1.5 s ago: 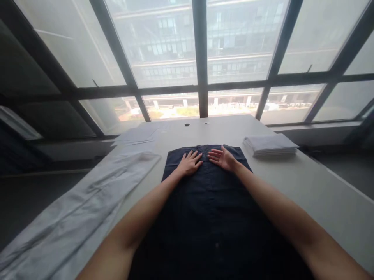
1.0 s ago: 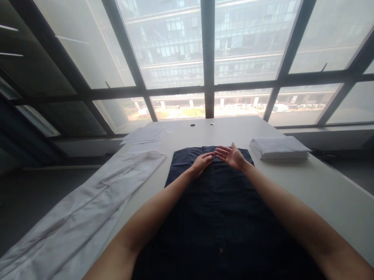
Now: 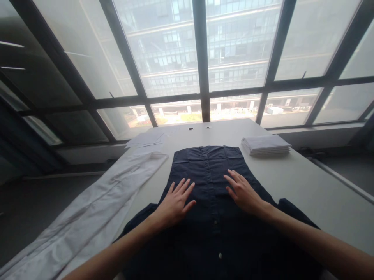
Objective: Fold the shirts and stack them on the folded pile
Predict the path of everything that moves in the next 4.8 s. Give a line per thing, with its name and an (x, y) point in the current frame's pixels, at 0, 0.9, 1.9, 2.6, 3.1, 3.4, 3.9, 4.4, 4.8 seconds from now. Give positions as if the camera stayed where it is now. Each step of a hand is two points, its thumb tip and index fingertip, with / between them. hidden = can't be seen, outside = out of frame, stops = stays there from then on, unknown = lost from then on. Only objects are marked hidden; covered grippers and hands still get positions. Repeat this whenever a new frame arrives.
left hand: (195, 200)/(196, 183) (194, 208)/(194, 192) (192, 207)/(194, 193) (197, 214)/(198, 197) (199, 216)/(200, 200) stops
right hand: (225, 188)/(220, 177) (259, 197)/(251, 185) (266, 195)/(259, 188) (265, 198)/(258, 193) (267, 196)/(259, 192) (271, 193)/(263, 188) (281, 186)/(274, 184) (286, 191)/(285, 194) (284, 190)/(282, 192)

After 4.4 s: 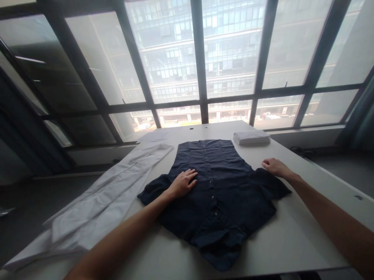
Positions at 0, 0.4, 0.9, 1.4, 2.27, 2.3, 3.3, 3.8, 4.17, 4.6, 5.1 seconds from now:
right hand: (262, 165)/(262, 168) (262, 166)/(261, 168) (261, 167)/(265, 172) (269, 179)/(273, 177) (253, 158)/(249, 157) (253, 157)/(249, 156) (231, 177)/(232, 168) (231, 178)/(232, 169) unknown

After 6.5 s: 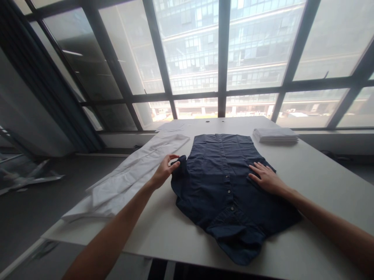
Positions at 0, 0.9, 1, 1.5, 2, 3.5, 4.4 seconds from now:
navy button-up shirt: (227, 179) (228, 179) (228, 179) (228, 179) (225, 171) stops
left hand: (180, 161)/(178, 158) (197, 175)/(202, 164) (200, 180)/(205, 169) (203, 189)/(209, 175) (203, 178)/(208, 168) (210, 177)/(216, 167) (204, 172)/(205, 163)
right hand: (249, 175)/(249, 166) (251, 171)/(249, 163) (249, 172)/(249, 163) (245, 178)/(247, 169) (242, 170)/(245, 162) (244, 169)/(245, 158) (245, 171)/(248, 162)

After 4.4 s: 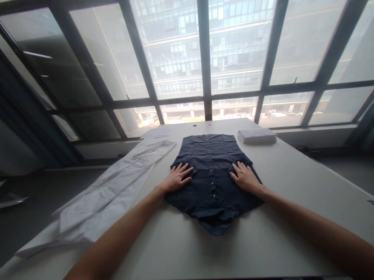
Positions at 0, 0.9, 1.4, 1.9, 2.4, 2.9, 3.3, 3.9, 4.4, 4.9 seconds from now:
right hand: (231, 173)/(234, 164) (231, 173)/(233, 165) (231, 173)/(233, 165) (231, 173)/(233, 165) (227, 183)/(227, 185) (245, 226)/(236, 211) (232, 206)/(239, 207) (232, 203)/(241, 202) (233, 202)/(240, 202) (220, 187)/(213, 176)

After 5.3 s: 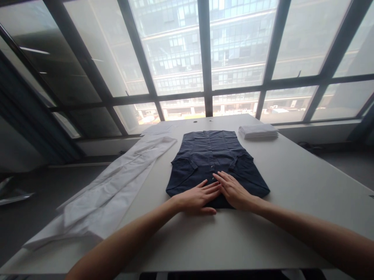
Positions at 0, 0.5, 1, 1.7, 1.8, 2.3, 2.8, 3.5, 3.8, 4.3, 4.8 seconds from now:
left hand: (217, 217)/(226, 189) (212, 213)/(216, 185) (213, 213)/(217, 186) (184, 168)/(184, 160) (182, 169)/(182, 163) (183, 170)/(183, 164) (196, 175)/(199, 169) (215, 204)/(219, 182) stops

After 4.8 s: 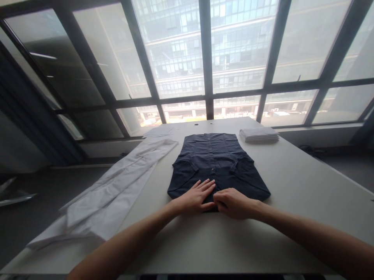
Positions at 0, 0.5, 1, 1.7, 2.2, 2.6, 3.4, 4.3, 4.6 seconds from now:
navy button-up shirt: (213, 170) (213, 169) (217, 171) (239, 174) (242, 172) (243, 172) (223, 174) (221, 177) (221, 177)
left hand: (216, 207)/(219, 185) (214, 207)/(218, 186) (183, 170)/(188, 164) (177, 163)/(180, 160) (189, 152)/(191, 150) (195, 158)/(197, 154) (168, 176)/(170, 169) (172, 193)/(176, 181) (171, 194)/(176, 183)
right hand: (219, 205)/(219, 210) (220, 204)/(217, 209) (228, 209)/(229, 214) (287, 201)/(295, 209) (318, 182)/(315, 186) (309, 189)/(307, 179) (275, 170)/(269, 164) (269, 163)/(262, 158) (257, 173)/(248, 167)

